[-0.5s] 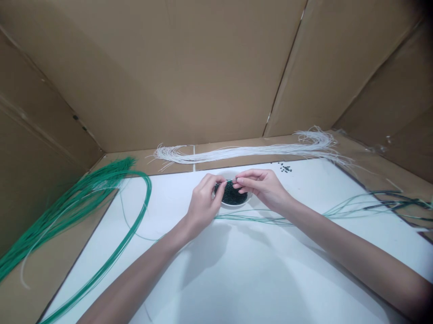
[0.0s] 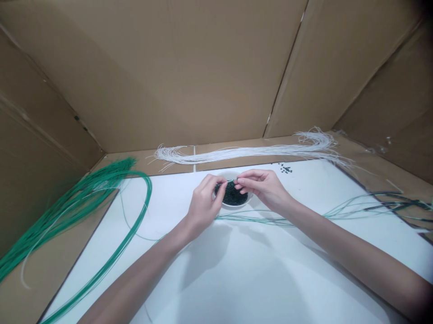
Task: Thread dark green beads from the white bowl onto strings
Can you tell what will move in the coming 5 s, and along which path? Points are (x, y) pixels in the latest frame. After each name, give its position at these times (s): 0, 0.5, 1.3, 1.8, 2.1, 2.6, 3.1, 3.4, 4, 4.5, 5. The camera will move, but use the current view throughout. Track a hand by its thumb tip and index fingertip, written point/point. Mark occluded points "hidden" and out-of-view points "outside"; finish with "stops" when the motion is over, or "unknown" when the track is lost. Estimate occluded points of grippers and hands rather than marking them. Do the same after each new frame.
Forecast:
dark green bead: (235, 180) (233, 181) (231, 181) (231, 181) (231, 182) (228, 186) (222, 188) hidden hidden hidden hidden
left hand: (224, 186)/(227, 186) (225, 187)/(228, 186) (228, 189)/(232, 189) (228, 190)/(232, 190) (228, 190)/(232, 191) (231, 192)/(233, 185) (229, 189)/(229, 188) (219, 187)/(220, 188) (225, 184)/(225, 186) (223, 186)/(224, 188) (226, 187)/(228, 190)
right hand: (240, 182)/(239, 179) (239, 185)/(238, 183) (240, 185)/(238, 183) (240, 187)/(237, 185) (239, 188)/(236, 186) (238, 187)/(236, 187) (240, 185)/(238, 187) (245, 178)/(242, 180) (236, 187)/(231, 180) (233, 194)/(227, 196) (234, 187)/(232, 187)

